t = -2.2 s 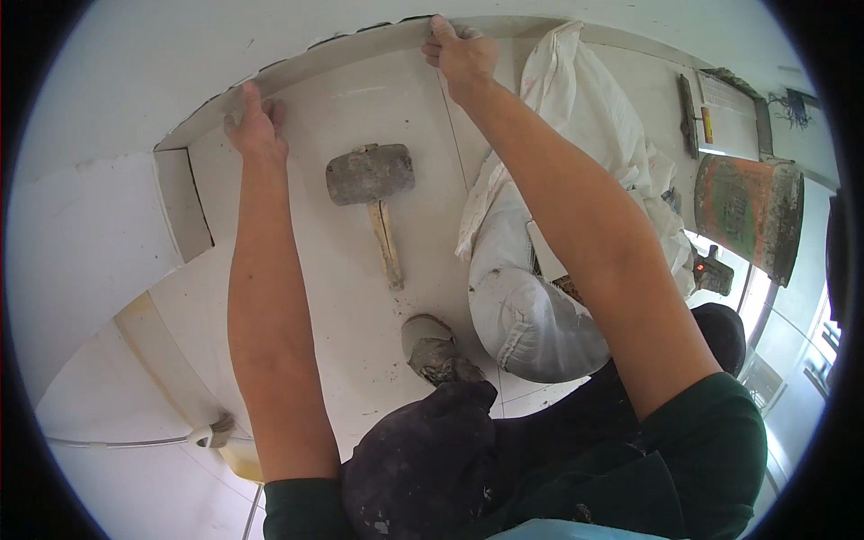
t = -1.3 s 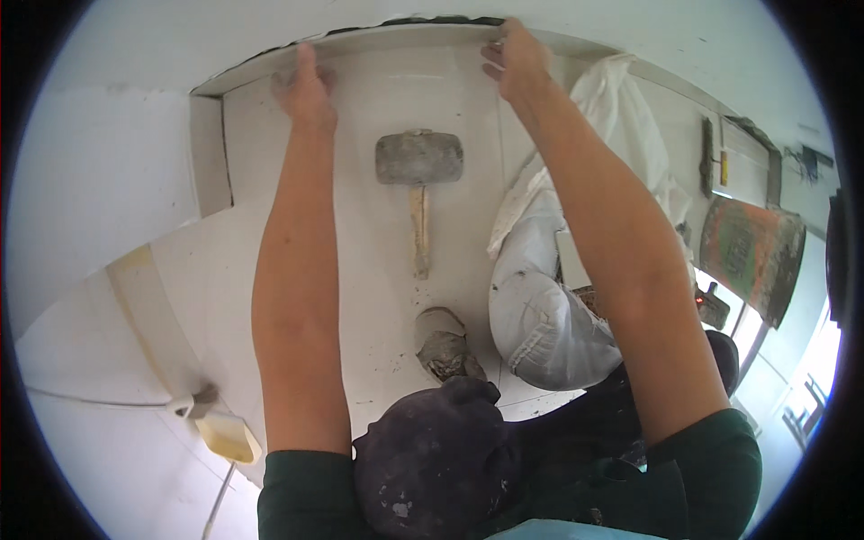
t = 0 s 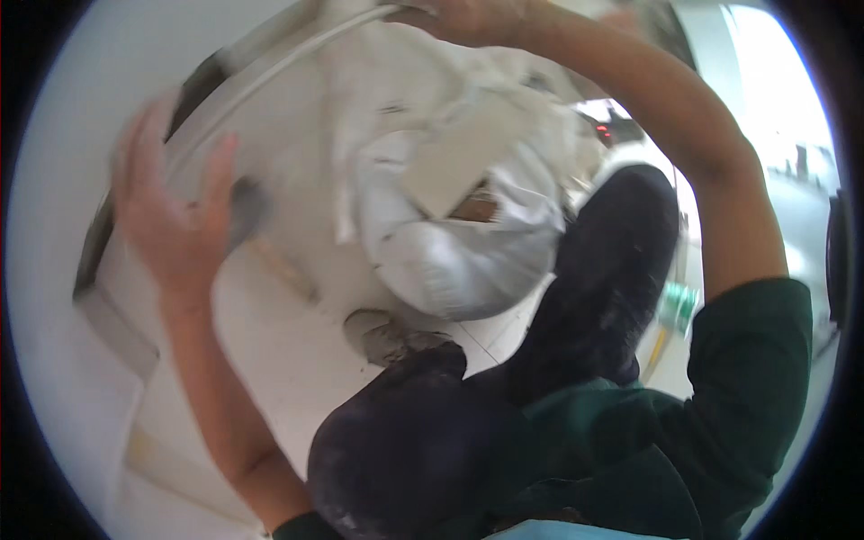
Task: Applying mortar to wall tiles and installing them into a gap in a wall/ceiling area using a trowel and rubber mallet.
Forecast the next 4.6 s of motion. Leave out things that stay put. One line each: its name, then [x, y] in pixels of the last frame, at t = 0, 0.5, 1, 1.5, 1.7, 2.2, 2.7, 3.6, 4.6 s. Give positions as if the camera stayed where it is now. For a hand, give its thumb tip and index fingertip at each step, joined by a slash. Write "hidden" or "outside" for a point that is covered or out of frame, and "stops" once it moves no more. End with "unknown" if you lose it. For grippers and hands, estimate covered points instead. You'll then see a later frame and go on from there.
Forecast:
long beige skirting tile: [290, 61] [686, 57] [726, 84] hidden hidden hidden outside [703, 12] [732, 83]
mortar-covered steel trowel: hidden hidden [687, 53] [687, 53] [642, 51] [682, 65] [645, 75] [702, 66] [741, 76]
left hand: [223, 151]/[172, 107] [639, 94]/outside [763, 154]/[792, 103] unknown
right hand: [423, 26]/[416, 9] [718, 76]/[725, 59] [710, 145]/[711, 71] [694, 73]/[688, 59] [651, 78]/[644, 71] [682, 90]/[676, 89] [638, 78]/[646, 90] [707, 66]/[706, 83] [732, 73]/[732, 71]

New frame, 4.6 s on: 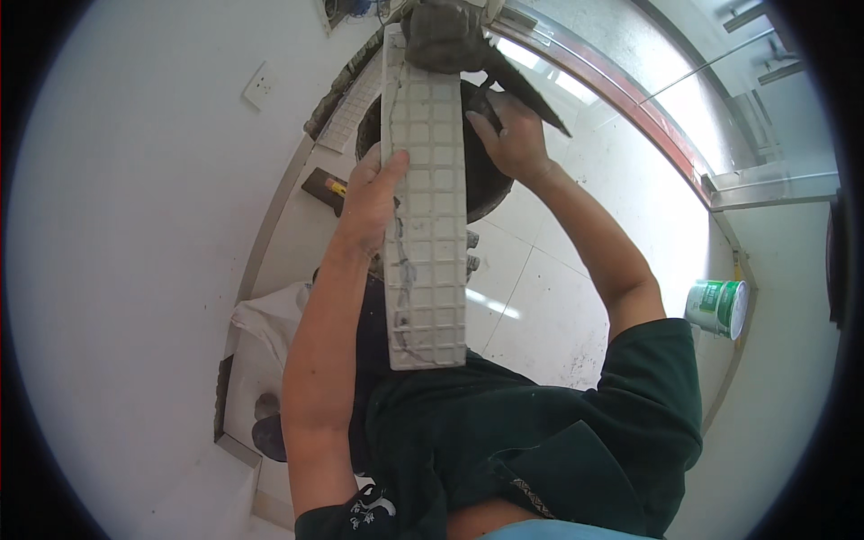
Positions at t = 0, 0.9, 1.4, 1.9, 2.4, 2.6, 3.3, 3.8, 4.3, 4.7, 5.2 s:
long beige skirting tile: [427, 196] [340, 224] [312, 226] [317, 226] [408, 157] [425, 154] [363, 213] [335, 240] [332, 244] [360, 214] [371, 195]
mortar-covered steel trowel: [510, 84] [467, 115] [432, 169] [443, 144] [486, 72] [494, 111] [470, 111] [427, 175] [439, 145] [502, 141] [515, 141]
left hand: [403, 153]/[414, 146] [291, 189]/[315, 174] [265, 214]/[285, 201] [261, 206]/[284, 191] [325, 122]/[357, 112] [323, 111]/[358, 100] [283, 188]/[314, 161] [265, 240]/[287, 217] [272, 256]/[287, 229] [286, 226]/[296, 191] [294, 221]/[300, 188]
right hand: [475, 117]/[485, 102] [480, 151]/[478, 148] [424, 188]/[439, 186] [447, 135]/[471, 144] [481, 134]/[478, 105] [479, 158]/[477, 125] [485, 151]/[489, 144] [428, 193]/[434, 189] [462, 141]/[470, 145] [535, 187]/[523, 162] [528, 169]/[520, 156]

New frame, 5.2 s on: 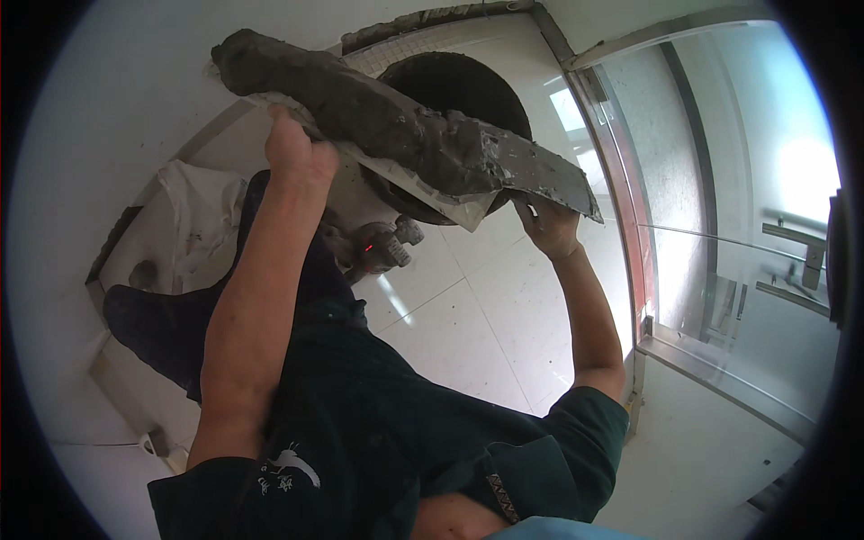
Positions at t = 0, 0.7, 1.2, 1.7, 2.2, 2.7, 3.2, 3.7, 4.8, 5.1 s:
long beige skirting tile: [362, 124] [337, 117] [330, 114] [330, 115] [330, 112] [321, 110] [313, 104] [271, 124] [74, 306] [102, 275]
mortar-covered steel trowel: [529, 167] [560, 177] [556, 214] [591, 258] [593, 261] [564, 189] [575, 224] [590, 226] stops
left hand: [276, 100]/[303, 73] [247, 109]/[276, 76] [254, 96]/[278, 72] [251, 97]/[280, 70] [245, 102]/[276, 72] [238, 107]/[272, 72] [209, 115]/[248, 73] [175, 163]/[199, 120] [68, 398]/[54, 339] [84, 344]/[84, 302]
right hand: [519, 199]/[522, 183] [558, 213]/[562, 206] [551, 247]/[553, 234] [574, 289]/[580, 275] [610, 268]/[600, 283] [564, 217]/[567, 219] [567, 264]/[573, 250] [468, 239]/[465, 209] [139, 215]/[132, 214] [153, 222]/[149, 218]

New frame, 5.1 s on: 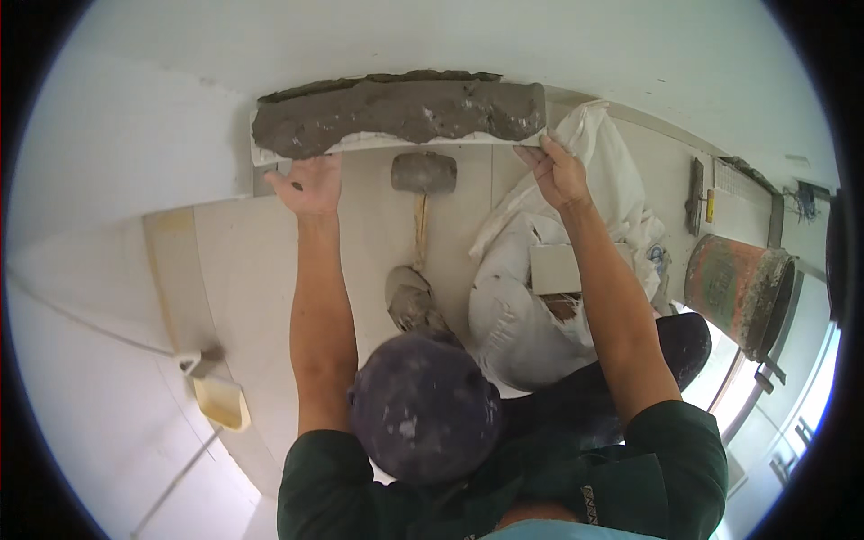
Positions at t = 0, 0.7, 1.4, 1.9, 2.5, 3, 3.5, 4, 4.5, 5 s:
long beige skirting tile: [400, 116] [388, 127] [386, 126] [388, 123] [383, 118] [386, 99] [384, 100] [398, 99] stops
left hand: [254, 179]/[295, 121] [286, 158]/[316, 122] [282, 155]/[309, 126] [278, 149]/[307, 118] [285, 133]/[310, 113] [332, 100]/[306, 110] [333, 100]/[304, 109] [385, 95]/[357, 93] [387, 94]/[370, 96] [385, 92]/[376, 97]
right hand: [548, 138]/[534, 125] [514, 144]/[505, 136] [506, 142]/[497, 136] [507, 144]/[499, 139] [510, 129]/[503, 125] [494, 107]/[501, 111] [497, 106]/[509, 115] [486, 100]/[495, 106] [488, 123]/[496, 131] [416, 209]/[417, 213]

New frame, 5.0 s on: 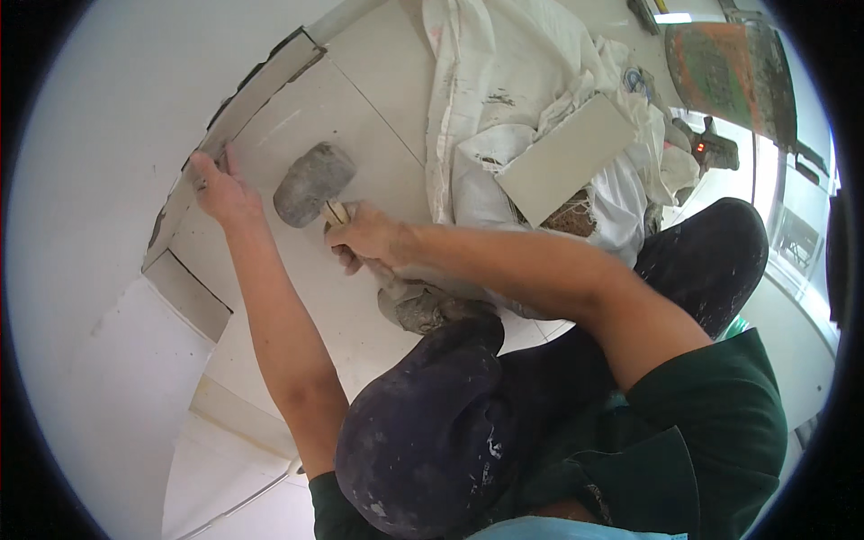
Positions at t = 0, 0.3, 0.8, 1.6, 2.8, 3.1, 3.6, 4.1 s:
rubber mallet with wooden handle: [321, 194] [316, 203] [316, 112] [314, 108] [307, 124] [300, 135] [275, 174] [234, 180]
left hand: [197, 155]/[202, 158] [198, 153]/[211, 156] [197, 154]/[207, 154] [195, 157]/[204, 153] [204, 152]/[203, 155] [209, 148]/[205, 159] [177, 206]/[185, 201] [181, 198]/[183, 196]
right hand: [326, 233]/[333, 230] [346, 176]/[339, 165] [352, 107]/[349, 86] [342, 113]/[341, 88] [335, 116]/[342, 90] [332, 128]/[341, 101] [308, 168]/[317, 139] [267, 179]/[277, 149]

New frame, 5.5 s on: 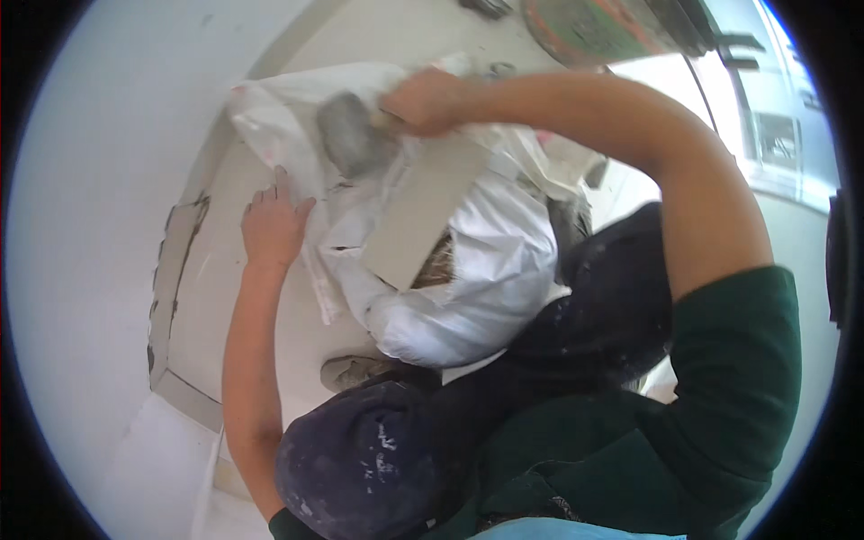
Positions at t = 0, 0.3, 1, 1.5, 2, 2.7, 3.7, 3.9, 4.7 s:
rubber mallet with wooden handle: [362, 131] [375, 95] [379, 81] [379, 81] [379, 81] [379, 81] [379, 81] [379, 81] hidden
orange mortar bucket: [614, 27] [614, 27] [614, 27] outside [588, 21] [612, 39] [624, 42] stops
left hand: [308, 200]/[279, 175] [333, 224]/[310, 186] [617, 115]/[557, 84] outside/[591, 23] [598, 12]/[577, 49] [637, 37]/[619, 66] outside outside unknown
right hand: [394, 134]/[401, 113] [401, 97]/[398, 79] [679, 201]/[681, 185] [745, 274]/[739, 276] [762, 124]/[755, 129] outside outside outside unknown

